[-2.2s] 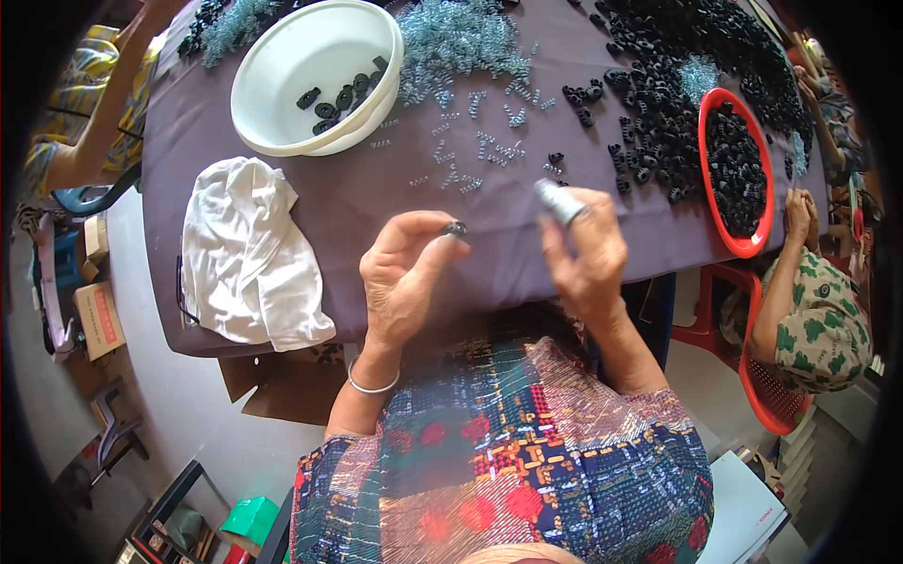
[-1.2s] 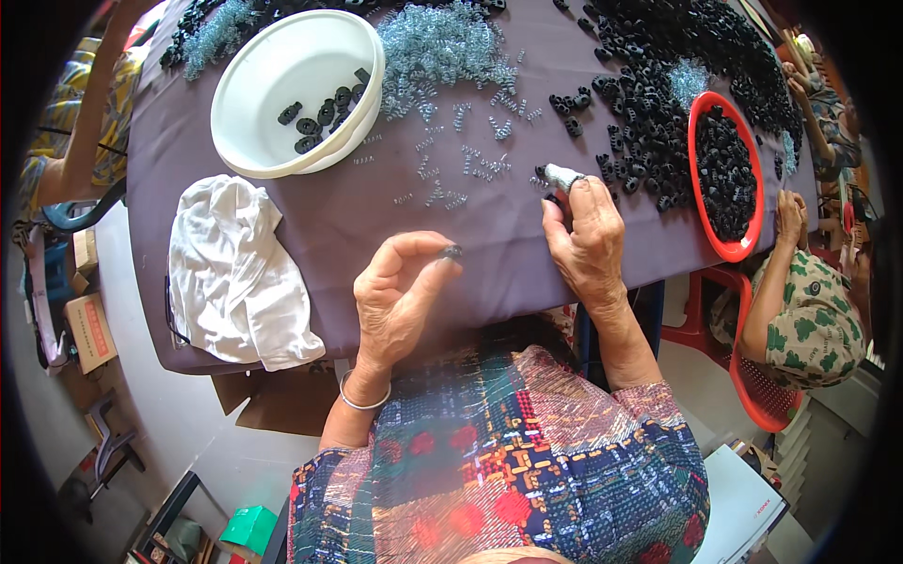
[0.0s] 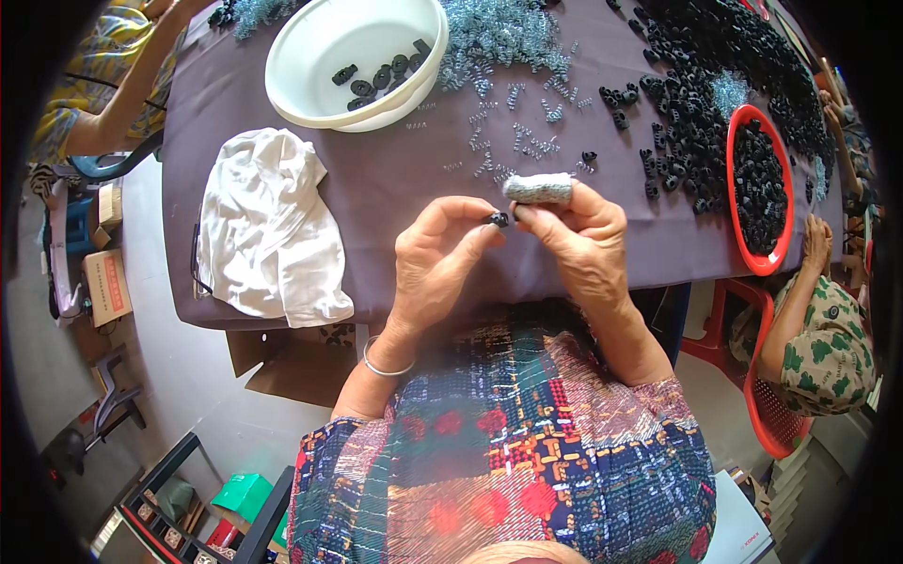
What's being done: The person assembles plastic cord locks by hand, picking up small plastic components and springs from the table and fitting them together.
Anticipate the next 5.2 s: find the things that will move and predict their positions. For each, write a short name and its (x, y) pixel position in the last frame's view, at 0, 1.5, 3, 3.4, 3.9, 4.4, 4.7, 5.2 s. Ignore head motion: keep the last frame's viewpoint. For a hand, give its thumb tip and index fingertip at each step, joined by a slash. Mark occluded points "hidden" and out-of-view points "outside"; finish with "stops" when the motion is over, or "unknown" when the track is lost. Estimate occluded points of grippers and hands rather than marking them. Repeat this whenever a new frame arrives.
small black cord lock plunger: hidden (518, 220) (508, 202) (514, 211) (514, 210) (499, 205) hidden hidden
left hand: (491, 228)/(487, 208) (501, 229)/(500, 215) (493, 216)/(489, 207) (498, 218)/(495, 215) (499, 216)/(495, 216) (487, 218)/(475, 208) (341, 93)/(328, 84) (507, 219)/(510, 206)
right hand: (522, 211)/(514, 183) (526, 226)/(523, 210) (501, 233)/(517, 189) (511, 231)/(520, 197) (510, 229)/(520, 202) (560, 212)/(569, 185) (584, 188)/(592, 178) (603, 177)/(609, 165)

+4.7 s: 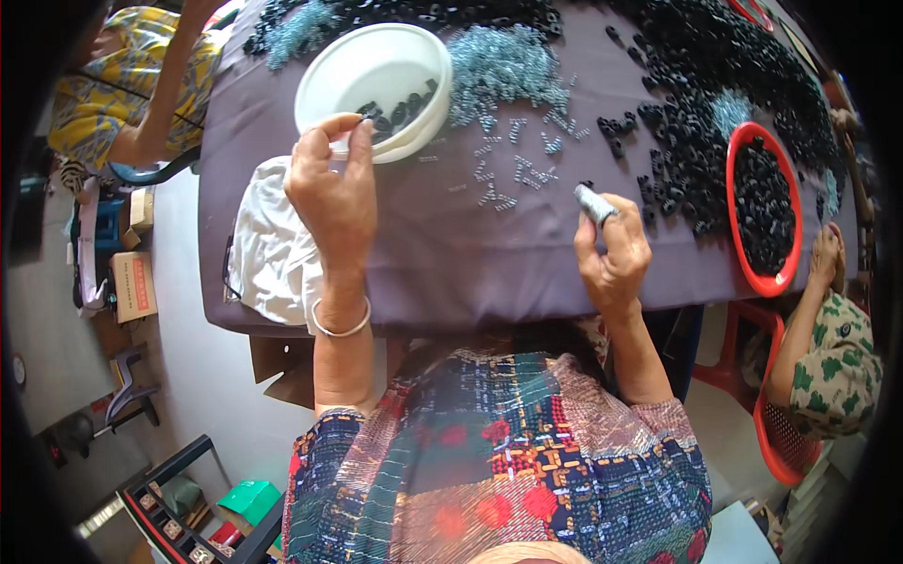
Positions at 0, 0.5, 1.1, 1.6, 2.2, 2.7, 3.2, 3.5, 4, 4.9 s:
black cord lock body: (617, 148) (617, 148) (617, 148) (615, 163) (522, 240) (503, 233) (513, 236) (517, 237) stops
small metal spring: (582, 197) (582, 197) (582, 197) (582, 197) (582, 197) (582, 197) (583, 199) (534, 239) (529, 240) hidden
left hand: (364, 129)/(352, 121) (511, 245)/(513, 233) unknown
right hand: (585, 216)/(591, 207) (604, 205)/(609, 193) (626, 166)/(639, 159) (615, 174)/(626, 165) (540, 252)/(543, 230) (603, 210)/(611, 201) (592, 206)/(600, 201) (555, 243)/(553, 225) (554, 250)/(549, 236) (594, 195)/(599, 180)

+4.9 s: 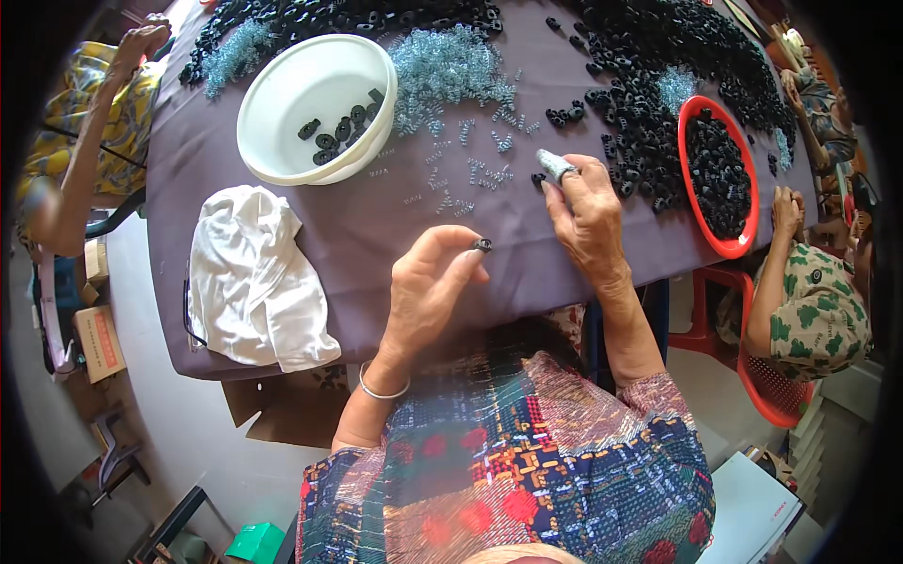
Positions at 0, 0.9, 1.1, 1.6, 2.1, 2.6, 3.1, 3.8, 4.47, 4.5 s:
small black cord lock plunger: (538, 179) (548, 176) (541, 184) (522, 208) (497, 239) (492, 240) (493, 245) hidden hidden hidden
right hand: (549, 185)/(552, 169) (551, 180)/(549, 167) (542, 186)/(544, 172) (550, 201)/(547, 187) (512, 237)/(502, 218) (506, 240)/(497, 218) (507, 246)/(502, 230) (509, 244)/(508, 230) (499, 236)/(503, 224) (497, 235)/(502, 224)

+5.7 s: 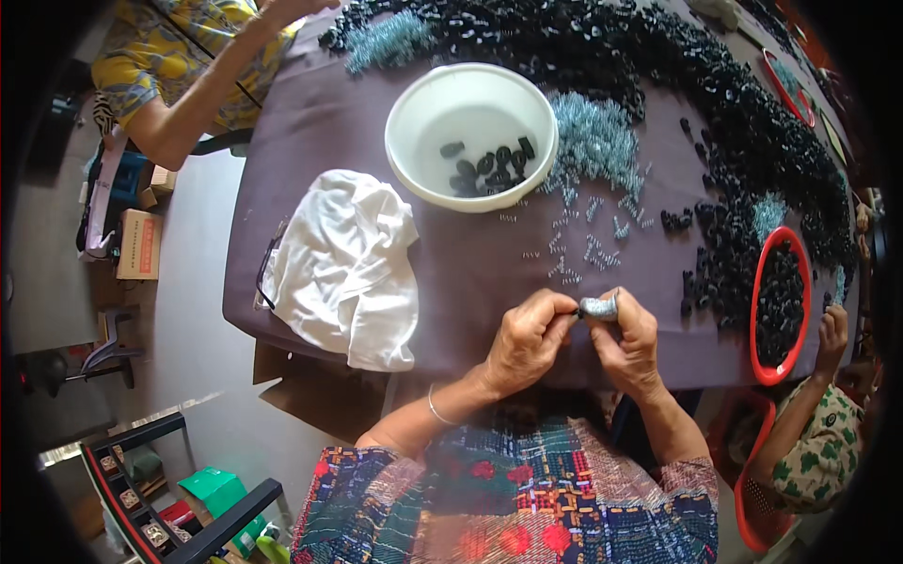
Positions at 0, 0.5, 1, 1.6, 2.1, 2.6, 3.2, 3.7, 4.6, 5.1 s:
black cord lock body: (577, 312) (570, 286) (579, 285) (613, 256) (609, 270) (583, 293) (576, 301) (569, 305) (572, 307) (575, 311)
small black cord lock plunger: hidden (580, 282) (586, 284) hidden hidden (593, 286) (582, 295) (576, 300) (580, 300) (584, 305)
left hand: (569, 317)/(571, 307) (565, 294)/(564, 281) (575, 297)/(574, 283) (602, 274)/(598, 263) (594, 288)/(598, 275) (573, 297)/(578, 289) (567, 304)/(573, 298) (560, 302)/(569, 298) (563, 310)/(572, 296) (565, 317)/(573, 301)
right hand: (592, 320)/(601, 313) (579, 292)/(586, 277) (593, 288)/(590, 272) (631, 261)/(625, 243) (627, 270)/(620, 253) (605, 288)/(599, 273) (590, 298)/(586, 285) (584, 303)/(583, 280) (570, 329)/(591, 300) (568, 333)/(591, 301)

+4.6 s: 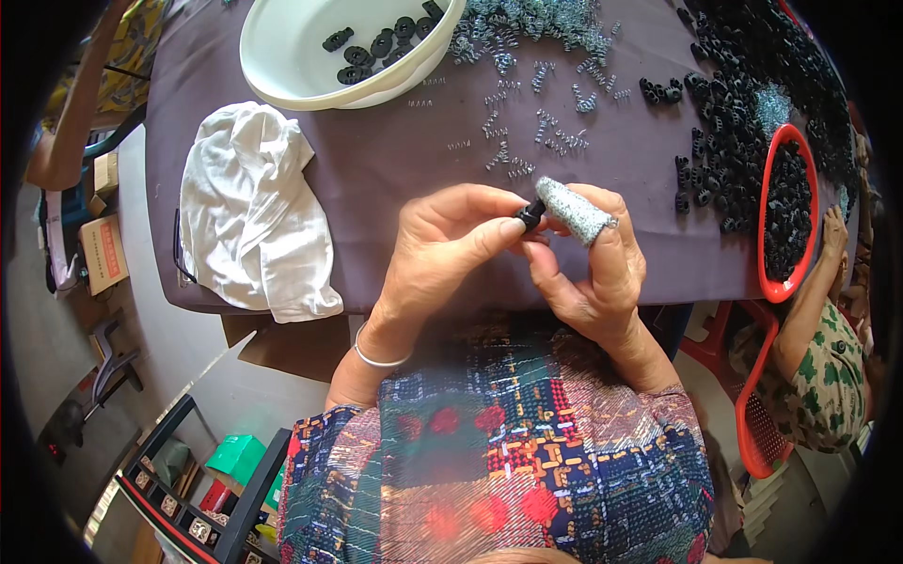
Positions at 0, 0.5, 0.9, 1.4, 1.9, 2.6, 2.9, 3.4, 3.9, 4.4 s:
black cord lock body: (528, 217) (531, 223) (539, 213) (537, 218) (535, 216) (535, 213) (537, 216) (503, 210) (403, 165) (400, 171)
small black cord lock plunger: (538, 207) (543, 214) (548, 201) (545, 208) (543, 208) (541, 207) (546, 213) (515, 204) (419, 154) (413, 158)
left hand: (514, 223)/(526, 203) (518, 233)/(527, 210) (526, 216)/(532, 208) (521, 208)/(532, 207) (513, 198)/(527, 188) (525, 214)/(524, 199) (529, 220)/(527, 202) (498, 221)/(491, 195) (409, 173)/(398, 153) (407, 179)/(384, 154)
right hand: (530, 245)/(552, 207) (528, 250)/(551, 209) (534, 231)/(556, 190) (534, 223)/(551, 199) (533, 221)/(554, 207) (552, 235)/(565, 191) (561, 171)/(556, 143) (587, 203)/(583, 179) (587, 199)/(597, 189) (626, 205)/(629, 178)

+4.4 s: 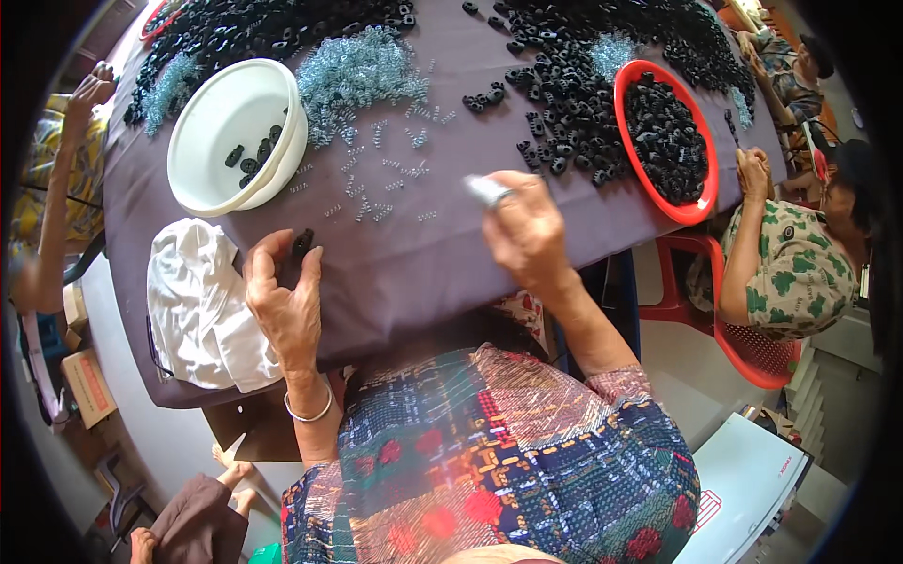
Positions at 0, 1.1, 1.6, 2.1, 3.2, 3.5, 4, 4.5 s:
black cord lock body: hidden (494, 196) (494, 196) (494, 196) (494, 196) (494, 196) (494, 196) (461, 244)
left hand: (311, 252)/(288, 238) (434, 274)/(431, 263) (432, 274)/(431, 262) (434, 273)/(430, 264) (428, 271)/(418, 256) (423, 277)/(416, 267) (436, 287)/(427, 277) (435, 282)/(423, 264)
right hand: (491, 206)/(477, 182) (518, 173)/(527, 155) (523, 198)/(519, 177) (496, 237)/(490, 196) (461, 273)/(445, 259) (459, 283)/(447, 273) (506, 208)/(515, 177) (473, 250)/(474, 216)

